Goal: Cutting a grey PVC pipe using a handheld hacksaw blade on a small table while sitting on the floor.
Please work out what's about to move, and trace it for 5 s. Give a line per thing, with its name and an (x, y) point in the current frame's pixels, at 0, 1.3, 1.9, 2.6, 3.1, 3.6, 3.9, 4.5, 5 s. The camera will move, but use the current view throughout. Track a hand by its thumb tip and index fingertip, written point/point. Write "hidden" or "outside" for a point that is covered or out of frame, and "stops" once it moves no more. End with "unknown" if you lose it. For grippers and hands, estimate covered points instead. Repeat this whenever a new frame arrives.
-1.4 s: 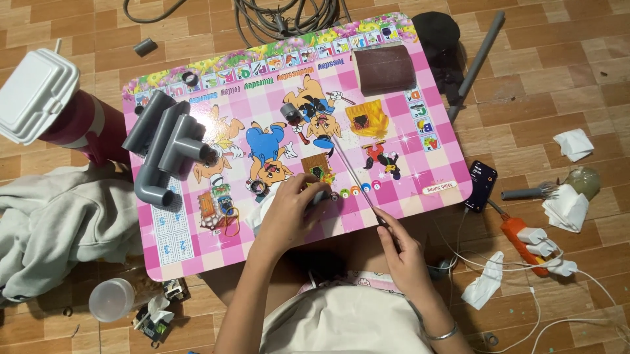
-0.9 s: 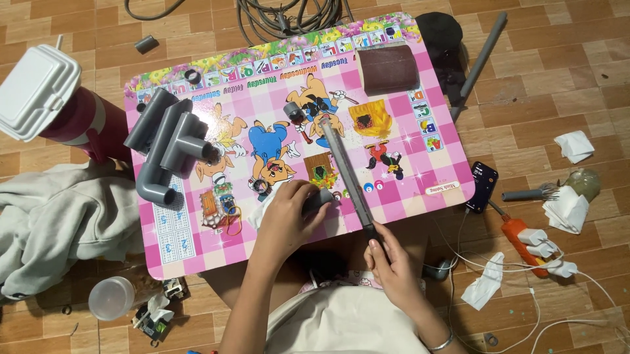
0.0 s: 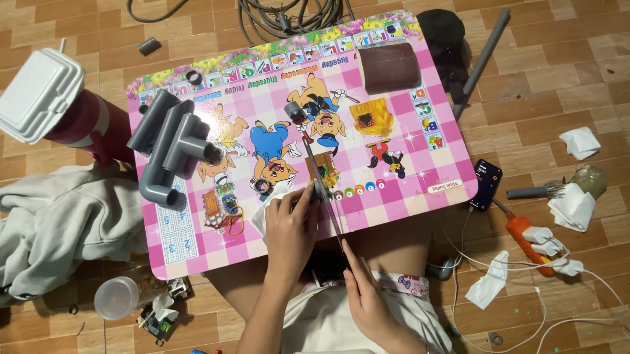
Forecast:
small handheld hacksaw: (330, 206) (328, 205) (334, 213) (344, 233) (346, 224) (341, 231) (340, 231) (347, 211) (335, 212)
right hand: (344, 276)/(344, 243) (342, 284)/(339, 250) (349, 281)/(346, 246) (358, 285)/(354, 251) (360, 285)/(357, 249) (353, 287)/(349, 251) (352, 286)/(348, 251) (353, 262)/(351, 229) (345, 273)/(342, 239)

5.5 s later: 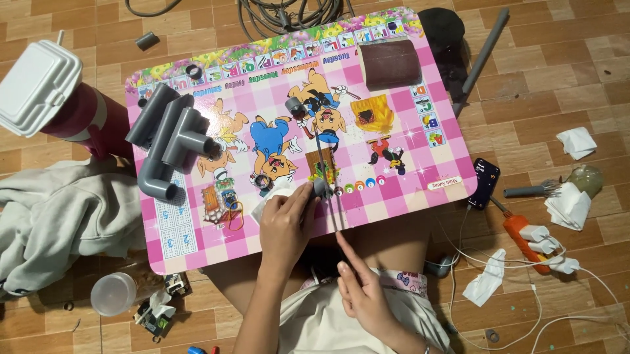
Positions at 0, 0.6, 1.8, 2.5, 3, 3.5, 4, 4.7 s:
small handheld hacksaw: (331, 203) (336, 201) (343, 184) (335, 188) (395, 172) (349, 187) (329, 194) (340, 189)
left hand: (315, 201)/(308, 184) (313, 202)/(309, 185) (313, 192)/(310, 176) (302, 189)/(302, 180) (296, 206)/(304, 178) (310, 202)/(307, 183) stops
right hand: (341, 268)/(338, 233) (346, 262)/(345, 229) (353, 250)/(353, 219) (353, 261)/(352, 231) (383, 245)/(380, 223) (365, 242)/(358, 234) stops

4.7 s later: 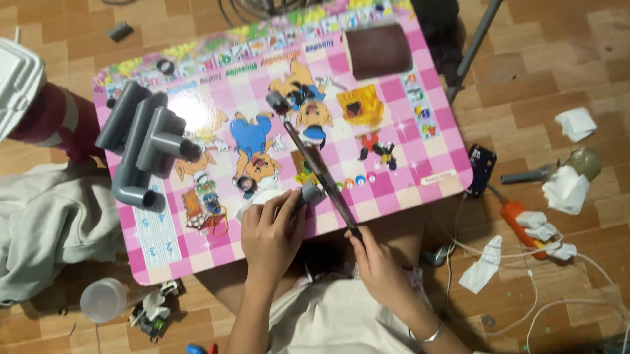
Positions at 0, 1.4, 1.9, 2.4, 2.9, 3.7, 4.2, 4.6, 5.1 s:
small handheld hacksaw: (329, 186) (317, 195) (326, 206) (322, 197) (320, 195) (308, 176) (313, 184) (314, 178) (317, 182)
right hand: (354, 245)/(348, 232) (336, 235)/(344, 231) (345, 248)/(352, 246) (349, 256)/(354, 255) (340, 251)/(346, 241) (326, 223)/(333, 215) (329, 235)/(331, 240) (328, 228)/(333, 234) (330, 228)/(331, 236)

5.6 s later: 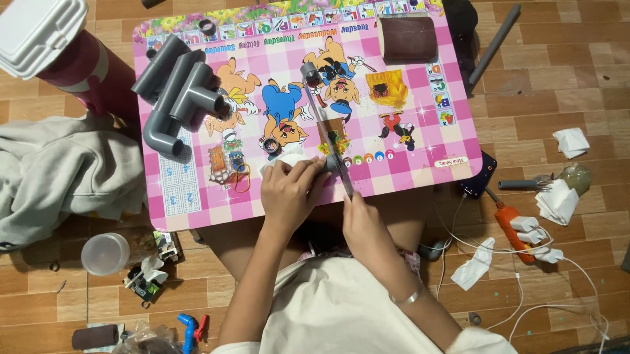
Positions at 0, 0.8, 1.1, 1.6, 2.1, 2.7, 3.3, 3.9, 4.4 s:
small handheld hacksaw: (336, 154) (363, 155) (365, 155) (355, 159) (355, 159) (353, 160) (374, 155) (396, 160) (391, 164)
left hand: (323, 171)/(322, 162) (324, 177)/(320, 161) (343, 245)/(345, 237) (348, 266)/(340, 259) (321, 248)/(346, 261) (352, 271)/(358, 262) (325, 244)/(314, 237) (289, 217)/(295, 209) (365, 317)/(372, 316)
right hand: (347, 199)/(347, 207) (374, 207)/(370, 225) (375, 208)/(373, 221) (370, 209)/(370, 222) (370, 208)/(368, 221) (369, 208)/(368, 222) (381, 206)/(373, 222) (402, 210)/(400, 219) (406, 210)/(408, 220)

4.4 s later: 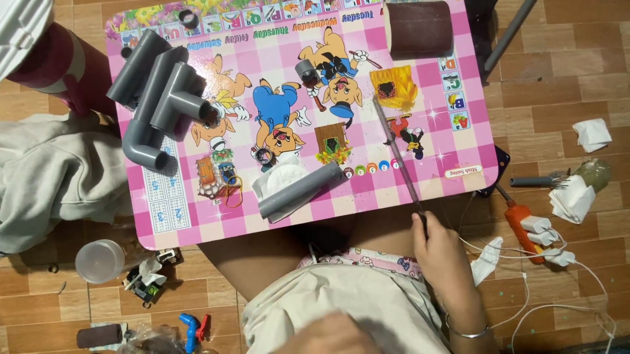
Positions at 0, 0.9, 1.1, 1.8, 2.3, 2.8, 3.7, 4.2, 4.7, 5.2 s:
small handheld hacksaw: (403, 167) (341, 173) (340, 170) (339, 165) (341, 165) (345, 175) (342, 164) (348, 177) stops
short straight grey PVC pipe: (300, 190) (300, 190) (303, 188) (306, 185) (308, 183) (306, 180) (307, 183) (306, 181) stops
left hand: (368, 353)/(375, 351) (316, 225)/(315, 219) (331, 182)/(321, 163) (326, 179)/(327, 165) (330, 179)/(329, 166) (331, 176)/(326, 165) (333, 179)/(328, 169) (331, 176)/(326, 167) (332, 177)/(328, 168) (328, 179)/(324, 162)
right hand: (416, 221)/(417, 230) (365, 236)/(362, 223) (365, 232)/(363, 221) (358, 221)/(363, 217) (358, 222)/(364, 216) (362, 232)/(369, 224) (361, 222)/(363, 214) (363, 235)/(370, 229) (369, 239)/(375, 233) (368, 243)/(374, 240)

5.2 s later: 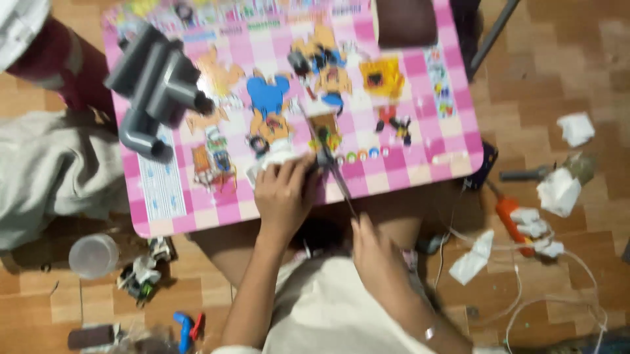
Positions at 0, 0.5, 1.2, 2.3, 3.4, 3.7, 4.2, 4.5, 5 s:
small handheld hacksaw: (335, 173) (324, 159) (325, 159) (321, 151) (333, 165) (323, 145) (332, 164) (320, 139) (327, 154)
right hand: (355, 232)/(361, 229) (346, 210)/(351, 210) (341, 205)/(347, 206) (339, 195)/(344, 196) (349, 215)/(354, 214) (339, 193)/(343, 193) (349, 217)/(354, 216) (335, 188)/(342, 191) (342, 205)/(344, 203)

